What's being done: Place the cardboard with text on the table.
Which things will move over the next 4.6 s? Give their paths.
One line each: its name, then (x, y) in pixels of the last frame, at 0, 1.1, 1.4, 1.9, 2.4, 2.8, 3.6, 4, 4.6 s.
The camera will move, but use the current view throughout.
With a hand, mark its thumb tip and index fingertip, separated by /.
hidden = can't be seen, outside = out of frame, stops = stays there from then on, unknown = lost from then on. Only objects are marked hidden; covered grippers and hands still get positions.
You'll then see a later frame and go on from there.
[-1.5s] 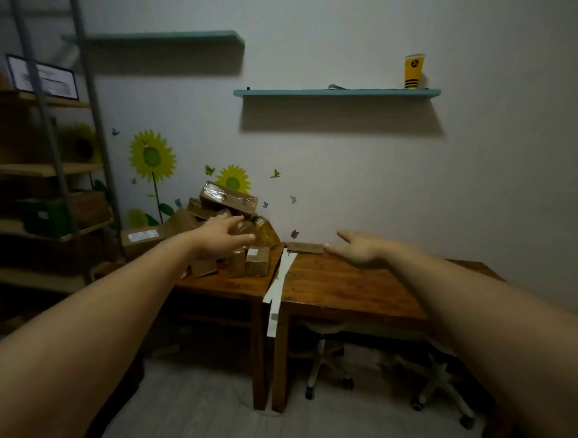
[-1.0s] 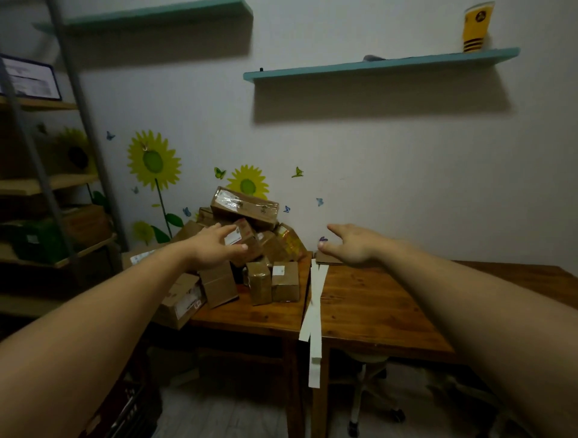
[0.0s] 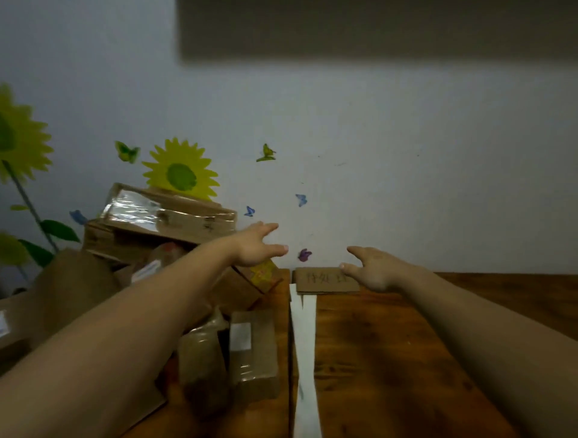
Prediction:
cardboard sign reading 待处理: (325, 280) (326, 279) (335, 280) (339, 266) (358, 287) (359, 292) (365, 280) stops
cardboard sign reading 处理中: hidden hidden hidden (306, 254) (306, 242) (309, 250) (323, 254) (352, 256) (439, 281)
left hand: (288, 246)/(275, 222) (307, 284)/(300, 278) (315, 287)/(310, 276) (300, 264)/(301, 263) (277, 242)/(274, 242) (280, 251)/(276, 251) (288, 256)/(286, 256) (312, 257)/(315, 254) (344, 255)/(341, 255)
right hand: (337, 263)/(347, 244) (348, 286)/(352, 284) (359, 283)/(360, 271) (359, 265)/(362, 263) (380, 271)/(380, 267) (371, 303)/(366, 290) (347, 258)/(345, 267) (375, 265)/(375, 264) (459, 280)/(462, 281)

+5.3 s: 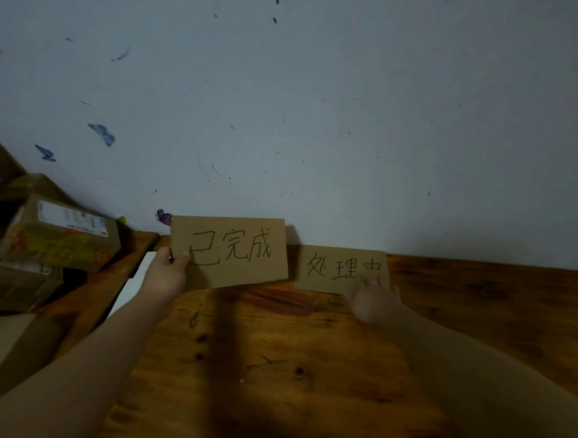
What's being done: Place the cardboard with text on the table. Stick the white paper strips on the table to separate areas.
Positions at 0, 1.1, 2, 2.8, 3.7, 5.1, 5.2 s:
cardboard sign reading 已完成: (229, 252) (484, 297) (494, 286) (486, 286) stops
cardboard sign reading 异常: hidden (378, 259) (433, 269) outside outside hidden hidden
left hand: (184, 249)/(181, 243) (315, 253)/(316, 255) (374, 261)/(373, 263) outside/(544, 266) outside outside outside
right hand: (344, 289)/(357, 273) (552, 310)/(558, 304) (507, 299)/(509, 278) outside outside outside/(154, 410) outside/(110, 379)

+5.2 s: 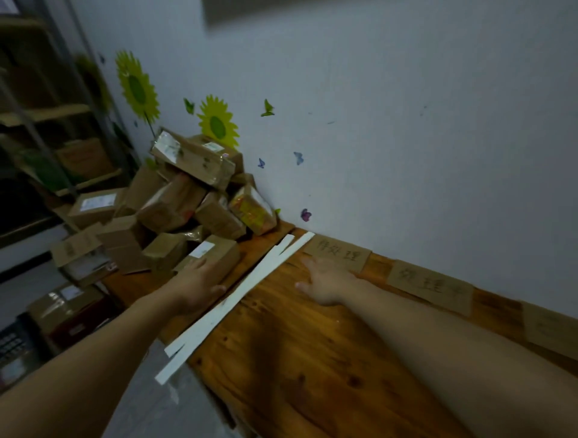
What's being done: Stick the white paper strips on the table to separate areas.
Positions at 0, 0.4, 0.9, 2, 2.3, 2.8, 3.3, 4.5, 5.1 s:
white paper strip: hidden hidden hidden (212, 304) (213, 308) (211, 287) (200, 300) (334, 341) (338, 321)
left hand: (226, 285)/(215, 255) (224, 282)/(223, 268) (220, 324)/(223, 312) (219, 311)/(222, 309) (217, 309)/(226, 307) (231, 281)/(233, 292) (234, 284)/(238, 282) (352, 287)/(353, 288) (354, 314)/(357, 301)
right hand: (292, 282)/(300, 256) (261, 279)/(274, 263) (218, 330)/(239, 328) (214, 335)/(230, 322) (212, 331)/(225, 332) (228, 300)/(222, 306) (215, 309)/(212, 314) (342, 360)/(344, 367) (331, 355)/(333, 343)

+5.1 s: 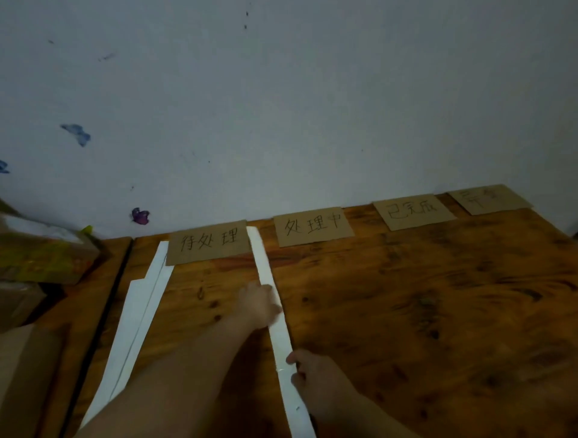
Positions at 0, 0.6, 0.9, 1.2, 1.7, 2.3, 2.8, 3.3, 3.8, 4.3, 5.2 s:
white paper strip: (279, 330) (278, 333) (256, 364) stops
white paper strip: hidden hidden hidden (120, 392) outside (240, 369) (401, 328) (418, 291) (405, 299) (413, 295) (402, 280)
white paper strip: hidden hidden hidden hidden hidden (114, 339) (114, 339) hidden hidden hidden (113, 410)
left hand: (279, 303)/(271, 286) (272, 309)/(262, 279) (165, 387)/(149, 365) outside/(82, 435) (65, 425)/(69, 419) (204, 333)/(208, 320) (386, 255)/(380, 247) (407, 225)/(394, 209) (418, 293)/(404, 272) (398, 278)/(380, 254) outside
right hand: (290, 370)/(281, 354) (284, 380)/(278, 350) (212, 410)/(211, 381) outside outside (200, 401)/(203, 410) (438, 362)/(452, 370) (452, 322)/(452, 320) (460, 361)/(435, 345) (450, 336)/(430, 316) outside/(159, 421)

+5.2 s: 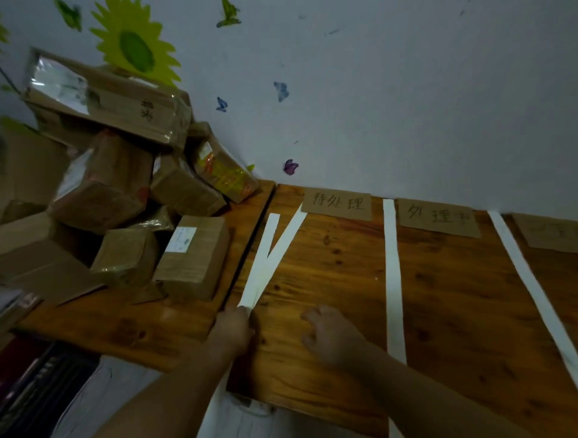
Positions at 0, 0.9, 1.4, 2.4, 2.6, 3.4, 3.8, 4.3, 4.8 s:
white paper strip: (250, 296) (241, 309) (227, 318) (519, 387) outside outside outside outside outside
left hand: (253, 326)/(247, 312) (241, 317)/(238, 308) (223, 308)/(227, 303) (496, 266)/(483, 246) outside outside outside outside (545, 296)/(504, 260)
right hand: (299, 332)/(300, 309) (256, 346)/(262, 332) (248, 342)/(258, 330) (524, 413)/(530, 424) outside outside outside outside outside

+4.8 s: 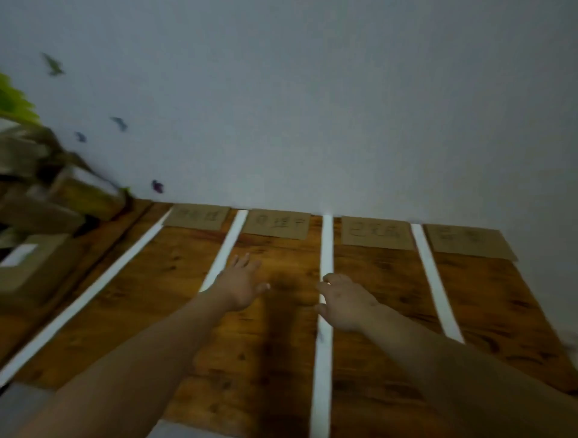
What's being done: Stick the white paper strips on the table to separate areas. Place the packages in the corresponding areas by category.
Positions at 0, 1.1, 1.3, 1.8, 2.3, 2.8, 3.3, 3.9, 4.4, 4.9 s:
white paper strip: (81, 300) (88, 289) (98, 289) (93, 301) (94, 269) stops
long taped cardboard package: (20, 154) (20, 154) (20, 154) (20, 154) (20, 154) (20, 154) (15, 149) (44, 158) (1, 119) (55, 157)
left hand: (269, 282)/(258, 256) (71, 302)/(84, 283) (79, 295)/(100, 273) (84, 292)/(102, 275) (47, 258)/(61, 232) outside outside outside outside outside
right hand: (314, 302)/(314, 281) (88, 308)/(102, 292) (77, 316)/(94, 301) (46, 346)/(59, 324) (40, 299)/(61, 277) outside outside outside outside outside

